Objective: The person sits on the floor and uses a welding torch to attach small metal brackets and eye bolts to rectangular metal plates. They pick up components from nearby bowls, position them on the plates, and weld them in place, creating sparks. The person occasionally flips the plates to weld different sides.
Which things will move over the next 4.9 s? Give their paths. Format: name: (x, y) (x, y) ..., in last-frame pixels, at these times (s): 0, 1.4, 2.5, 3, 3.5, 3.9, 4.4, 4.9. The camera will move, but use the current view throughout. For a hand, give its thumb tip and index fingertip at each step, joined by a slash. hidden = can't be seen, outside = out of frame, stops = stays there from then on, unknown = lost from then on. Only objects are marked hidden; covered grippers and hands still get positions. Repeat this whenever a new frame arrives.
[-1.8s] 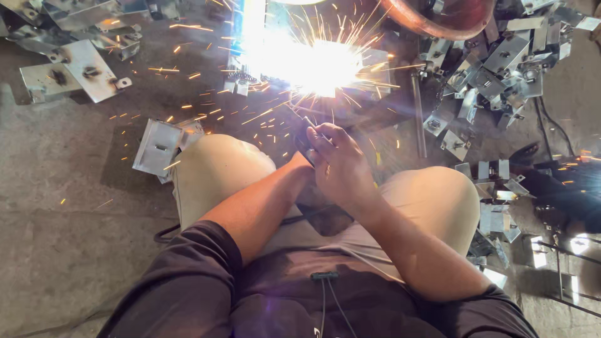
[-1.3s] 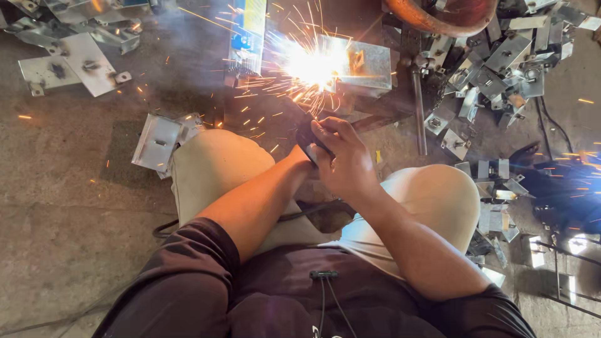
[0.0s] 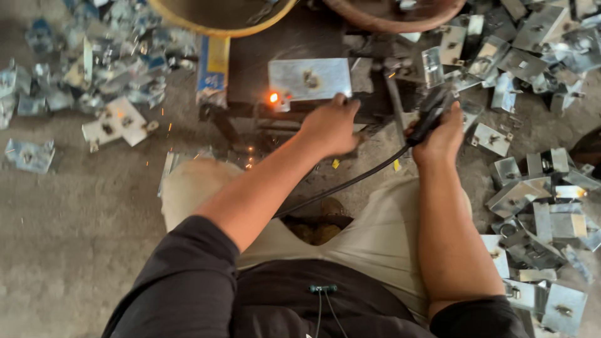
black welding electrode holder: (430, 115) (393, 112) (378, 109) (375, 113) (396, 113) (366, 129) (333, 144) (331, 141)
rectangular metal plate with center eye: (310, 80) (301, 99) (295, 80) stops
small metal bracket with hole: hidden hidden hidden (293, 162) (291, 122) (264, 106) stops
left hand: (355, 142)/(351, 109) (275, 134)/(260, 66) (295, 172)/(294, 165) (285, 177)/(302, 155) (283, 132)/(282, 133) (260, 117)/(265, 120) (266, 111)/(267, 120) (266, 109)/(269, 118)
right hand: (458, 100)/(433, 109) (374, 132)/(408, 107) (371, 126)/(385, 105) (363, 127)/(384, 98) (411, 104)/(394, 106) (357, 137)/(375, 110) (318, 170)/(341, 132) (315, 165)/(339, 128)

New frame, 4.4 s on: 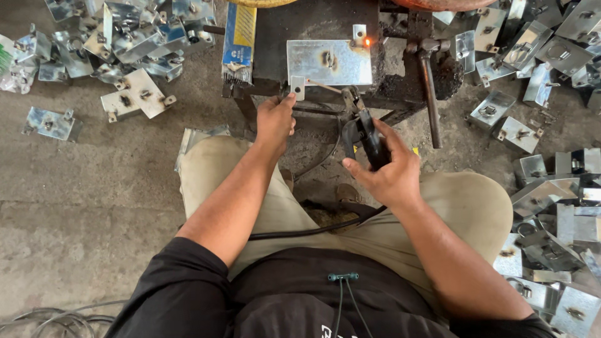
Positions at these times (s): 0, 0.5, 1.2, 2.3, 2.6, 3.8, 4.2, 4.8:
black welding electrode holder: (366, 136) (364, 132) (362, 127) (359, 127) (360, 128) (358, 120) (286, 159) (279, 153)
left hand: (292, 93)/(292, 103) (293, 91)/(295, 101) (294, 93)/(296, 102) (295, 90)/(296, 101) (294, 94)/(293, 100) (337, 138)/(329, 137) (348, 153)/(339, 148) (349, 149)/(340, 140)
right hand: (347, 163)/(376, 123) (345, 157)/(374, 118) (349, 147)/(366, 115) (344, 153)/(368, 116) (345, 151)/(365, 115) (365, 158)/(375, 105) (299, 188)/(287, 155) (289, 177)/(283, 146)

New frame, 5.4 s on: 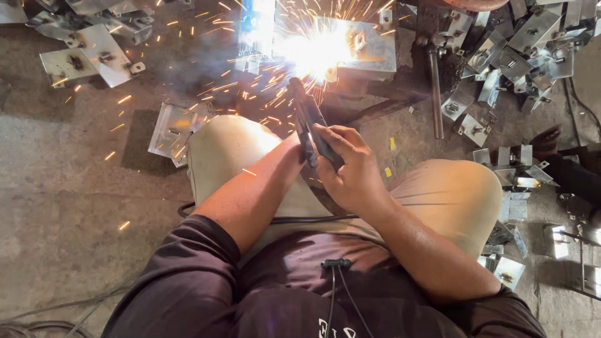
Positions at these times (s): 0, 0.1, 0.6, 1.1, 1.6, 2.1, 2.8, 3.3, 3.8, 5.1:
black welding electrode holder: (312, 130) (311, 127) (309, 126) (321, 125) (407, 110) (385, 114) (391, 112) (378, 115) (383, 115) (386, 114)
left hand: (348, 136)/(338, 124) (348, 135)/(338, 123) (347, 142)/(337, 127) (341, 152)/(333, 134) (330, 158)/(322, 147) (325, 160)/(321, 146) (323, 160)/(317, 144) stops
right hand: (322, 160)/(317, 126) (322, 158)/(318, 126) (318, 154)/(316, 122) (326, 147)/(329, 117) (416, 128)/(415, 112) (388, 133)/(393, 114) (392, 132)/(398, 112) (383, 137)/(389, 118) (385, 134)/(389, 115) (387, 135)/(395, 114)

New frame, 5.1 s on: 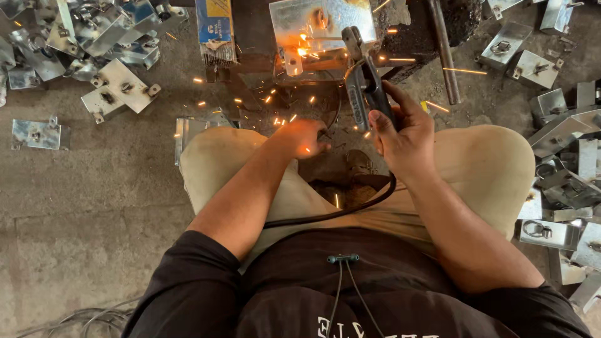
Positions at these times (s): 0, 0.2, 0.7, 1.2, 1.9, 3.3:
black welding electrode holder: (367, 90) (361, 93) (363, 95) (359, 95) (359, 93) (529, 174)
left hand: (329, 149)/(323, 127) (327, 149)/(324, 129) (328, 146)/(323, 130) (328, 147)/(323, 128) (329, 146)/(324, 125) (316, 56)/(320, 63)
right hand: (371, 115)/(380, 85) (366, 117)/(375, 88) (367, 120)/(375, 88) (363, 118)/(373, 89) (361, 115)/(371, 85) (560, 180)/(523, 164)

